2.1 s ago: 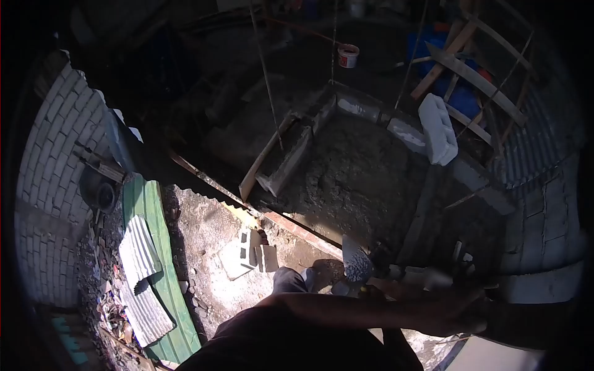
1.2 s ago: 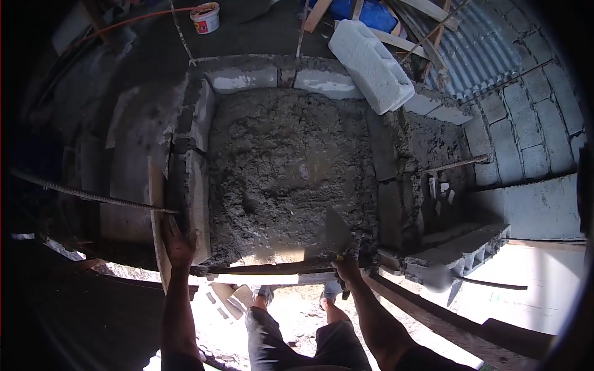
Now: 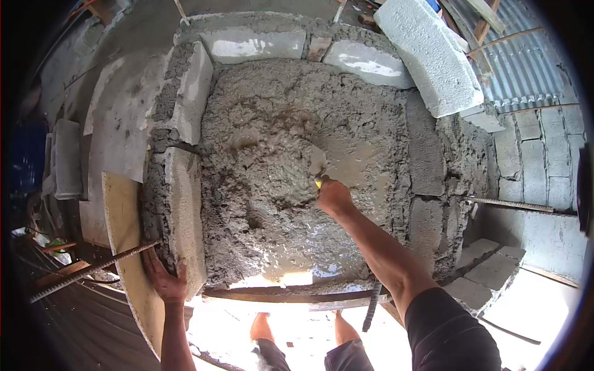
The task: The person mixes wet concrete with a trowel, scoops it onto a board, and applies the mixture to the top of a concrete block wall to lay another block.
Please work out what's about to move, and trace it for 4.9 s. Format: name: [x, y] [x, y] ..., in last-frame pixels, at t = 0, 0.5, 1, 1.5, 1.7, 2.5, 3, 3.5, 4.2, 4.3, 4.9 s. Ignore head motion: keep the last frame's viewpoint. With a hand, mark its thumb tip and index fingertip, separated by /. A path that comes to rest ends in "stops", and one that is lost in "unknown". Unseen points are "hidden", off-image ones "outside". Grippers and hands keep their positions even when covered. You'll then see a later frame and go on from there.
steel trowel with yellow and black handle: [315, 167] [372, 130] [380, 197] [385, 205] [395, 213] [377, 194] [307, 192] [324, 156] [327, 130] [314, 146] [324, 123]
right hand: [327, 190]/[327, 184] [375, 156]/[377, 153] [378, 229]/[383, 226] [387, 230]/[392, 230] [384, 235]/[387, 237] [363, 212]/[366, 212] [335, 216]/[331, 208] [327, 178]/[329, 175] [331, 159]/[334, 157] [321, 176]/[321, 170] [331, 154]/[333, 151]

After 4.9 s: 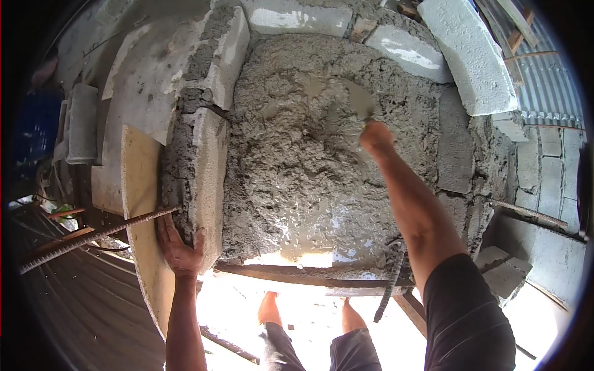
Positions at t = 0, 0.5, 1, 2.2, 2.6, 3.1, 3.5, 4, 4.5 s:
steel trowel with yellow and black handle: [363, 104] [357, 180] [374, 203] [323, 188] [408, 251] outside outside outside [499, 342]
left hand: [201, 230]/[165, 211] [203, 229]/[172, 210] [205, 231]/[171, 211] [205, 232]/[171, 211] [199, 234]/[168, 214] [218, 286]/[197, 265] [239, 326]/[230, 324] [251, 318]/[241, 311] [246, 329]/[243, 316]
right hand: [367, 135]/[369, 132] [362, 221]/[364, 213] [391, 233]/[392, 231] [317, 199]/[313, 211] [394, 289]/[374, 301] outside outside outside [495, 345]/[490, 348]

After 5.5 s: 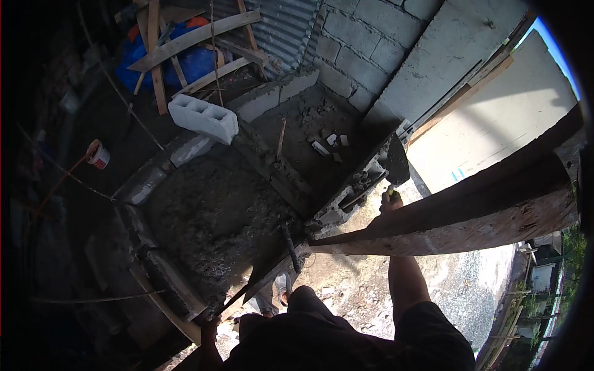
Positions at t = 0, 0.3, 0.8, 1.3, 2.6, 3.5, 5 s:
steel trowel with yellow and black handle: [396, 165] [381, 206] [395, 195] [391, 196] [387, 188] [308, 291] [275, 238]
large plywood board with dark stain: [162, 304] [162, 304] [162, 304] [162, 304] [162, 304] [157, 301] [158, 344]
left hand: [219, 318]/[214, 315] [225, 321]/[218, 318] [219, 298]/[213, 295] [232, 324]/[225, 324] [219, 307]/[216, 305] [182, 290]/[167, 285] [162, 358]/[154, 356]
right hand: [384, 194]/[384, 195] [397, 239]/[401, 234] [409, 227]/[413, 222] [408, 229]/[412, 224] [393, 209]/[396, 204] [322, 310]/[326, 308] [286, 255]/[291, 252]

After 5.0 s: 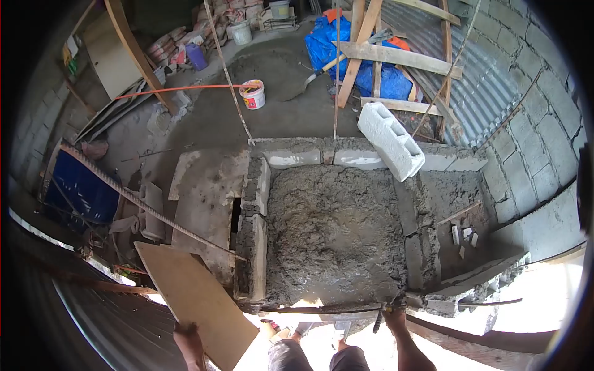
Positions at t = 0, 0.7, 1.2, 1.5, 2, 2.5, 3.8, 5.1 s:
steel trowel with yellow and black handle: [385, 292] [388, 313] [390, 335] [392, 317] [395, 333] [377, 345] hidden [380, 290]
large plywood board with dark stain: [197, 301] [274, 321] [345, 326] [342, 323] [349, 305] [315, 298] [279, 337] [151, 245]

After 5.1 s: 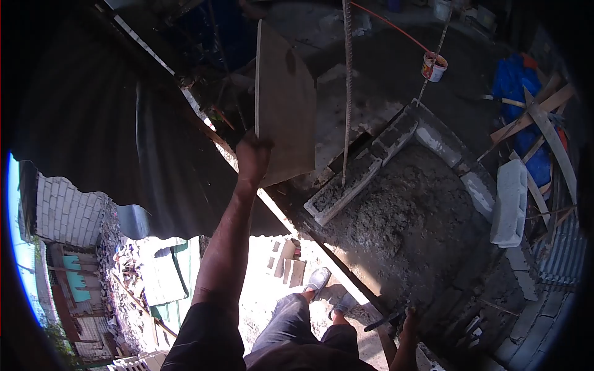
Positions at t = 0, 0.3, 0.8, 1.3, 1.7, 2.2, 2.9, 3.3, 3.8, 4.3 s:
steel trowel with yellow and black handle: [406, 304] [402, 312] [388, 302] [362, 272] [347, 291] [301, 320] [297, 344] [318, 354] [375, 340] [404, 319]
large plywood board with dark stain: [285, 107] [294, 88] [333, 134] [333, 134] hidden hidden hidden hidden hidden hidden
small worn plywood board: [259, 259] [259, 259] [259, 259] [259, 259] [259, 259] [259, 259] [259, 259] [249, 271] [225, 286] [254, 316]
left hand: [271, 141]/[266, 131] [300, 107]/[291, 103] [308, 183]/[305, 178] [239, 305]/[235, 301] [232, 270]/[231, 262] [236, 267]/[235, 266] [260, 250]/[260, 240] [240, 267]/[240, 264] [210, 292]/[210, 279] [232, 319]/[234, 303]
right hand: [408, 309]/[410, 309] [395, 319]/[396, 320] [373, 321]/[373, 324] [355, 295]/[355, 299] [343, 313]/[342, 314] [291, 337]/[289, 341] [283, 353]/[286, 359] [298, 357]/[298, 360] [353, 340]/[356, 340] [380, 317]/[379, 317]

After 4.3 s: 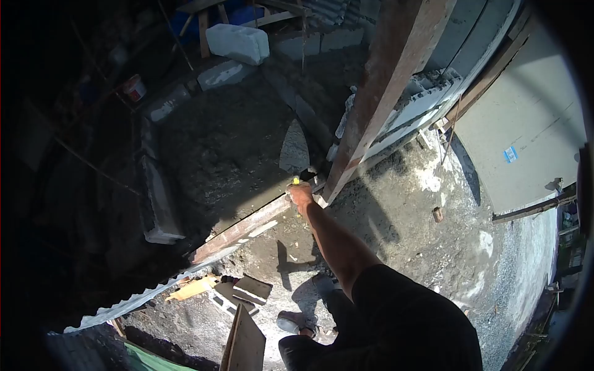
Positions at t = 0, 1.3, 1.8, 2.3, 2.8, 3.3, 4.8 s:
steel trowel with yellow and black handle: [295, 155] [380, 216] [359, 197] [339, 204] [360, 235] [354, 245] [364, 208]
small worn plywood board: [243, 343] [266, 266] [273, 224] [273, 225] [268, 227] [271, 227] [303, 210]
left hand: outside/[222, 360] [244, 292]/[232, 274] [254, 246]/[247, 222] [255, 243]/[246, 229] [252, 244]/[246, 239] [251, 243]/[245, 229] [281, 219]/[276, 215]
right hand: [286, 186]/[288, 188] [373, 236]/[373, 240] [355, 204]/[355, 206] [337, 202]/[336, 205] [363, 253]/[363, 256] [364, 266]/[363, 272] [360, 221]/[358, 225]

